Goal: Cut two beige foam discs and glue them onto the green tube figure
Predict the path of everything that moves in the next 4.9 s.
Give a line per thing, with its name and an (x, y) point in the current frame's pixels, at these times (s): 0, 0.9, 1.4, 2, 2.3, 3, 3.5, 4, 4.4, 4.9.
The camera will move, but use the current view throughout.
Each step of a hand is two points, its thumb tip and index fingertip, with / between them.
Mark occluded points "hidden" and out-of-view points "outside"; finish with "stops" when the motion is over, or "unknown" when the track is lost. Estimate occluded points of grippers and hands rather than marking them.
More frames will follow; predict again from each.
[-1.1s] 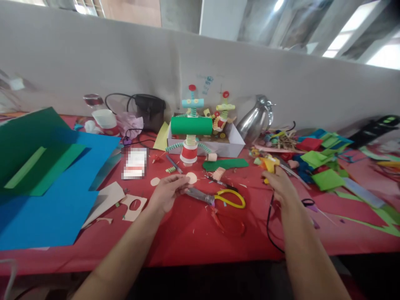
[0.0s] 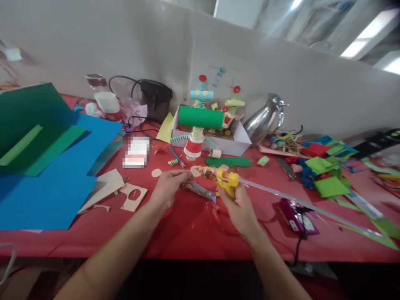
yellow hot glue gun: (224, 178) (227, 178) (244, 173) (256, 177) stops
beige foam disc: (196, 171) (195, 169) (194, 169) (197, 168) (203, 166) (205, 119) stops
left hand: (193, 173)/(193, 174) (192, 172)/(192, 173) (192, 171)/(191, 173) (191, 171)/(191, 172) (197, 171)/(198, 174) (185, 116)/(180, 114) (190, 116)/(184, 122) (189, 116)/(183, 121) (192, 114)/(185, 120) (190, 114)/(184, 113)
right hand: (220, 188)/(221, 181) (223, 187)/(224, 180) (240, 179)/(239, 178) (228, 173)/(225, 170) (219, 171)/(210, 171) (209, 122)/(210, 124) (210, 122)/(210, 126) (210, 121)/(212, 126) (210, 122)/(211, 120) (207, 123)/(208, 115)

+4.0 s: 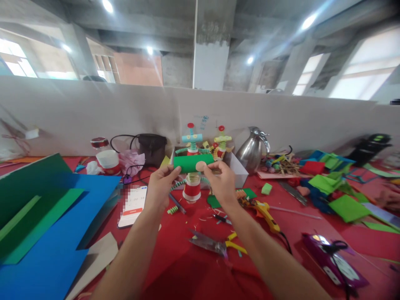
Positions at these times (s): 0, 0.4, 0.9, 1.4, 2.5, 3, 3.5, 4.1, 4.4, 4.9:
yellow hot glue gun: (265, 215) (265, 215) (265, 215) (265, 215) (261, 211) (262, 213) (231, 231) (217, 236) (217, 236) (220, 227)
beige foam disc: (159, 227) (159, 227) (159, 227) (159, 227) (161, 218) (179, 222) (185, 226) stops
left hand: (185, 167)/(180, 171) (187, 166)/(181, 170) (185, 167)/(180, 163) (130, 217)/(126, 212) (159, 216)/(159, 221) (175, 229)/(175, 222) (184, 229)/(184, 228) (182, 232)/(183, 233) (181, 233)/(183, 235) (181, 234)/(182, 236)
right hand: (205, 166)/(207, 170) (205, 168)/(205, 167) (203, 169)/(201, 163) (211, 182)/(213, 162) (266, 217)/(265, 215) (264, 229)/(265, 219) (230, 246)/(229, 240) (215, 248)/(215, 246) (215, 246)/(216, 244) (217, 243)/(219, 240)

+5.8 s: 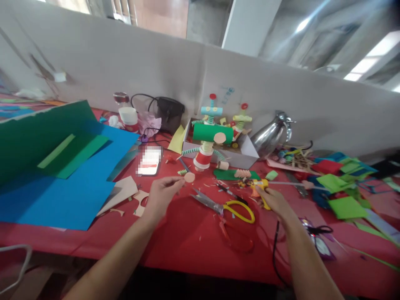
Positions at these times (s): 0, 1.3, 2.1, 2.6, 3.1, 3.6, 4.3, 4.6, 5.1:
beige foam disc: (189, 178) (208, 173) (201, 136) (202, 134) stops
left hand: (183, 180)/(185, 181) (200, 172)/(202, 174) (197, 132)/(196, 135) (198, 130)/(197, 133) (196, 129)/(195, 127) (190, 124)/(193, 125) (207, 130)/(198, 119) (201, 141)/(200, 122) (207, 132)/(202, 121)
right hand: (256, 187)/(260, 196) (219, 173)/(215, 171) (226, 136)/(225, 136) (225, 136)/(224, 138) (223, 135)/(222, 137) (220, 134)/(220, 133) stops

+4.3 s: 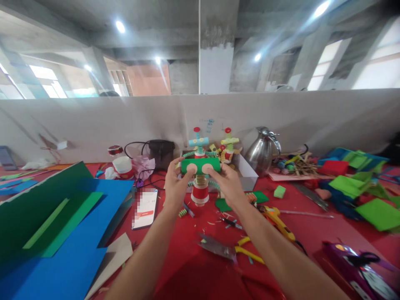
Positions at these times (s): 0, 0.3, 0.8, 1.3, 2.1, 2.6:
left hand: (195, 169)/(185, 159) (193, 180)/(187, 161) (196, 170)/(189, 159) (197, 170)/(192, 159) (211, 173)/(215, 172) (185, 170)/(180, 163)

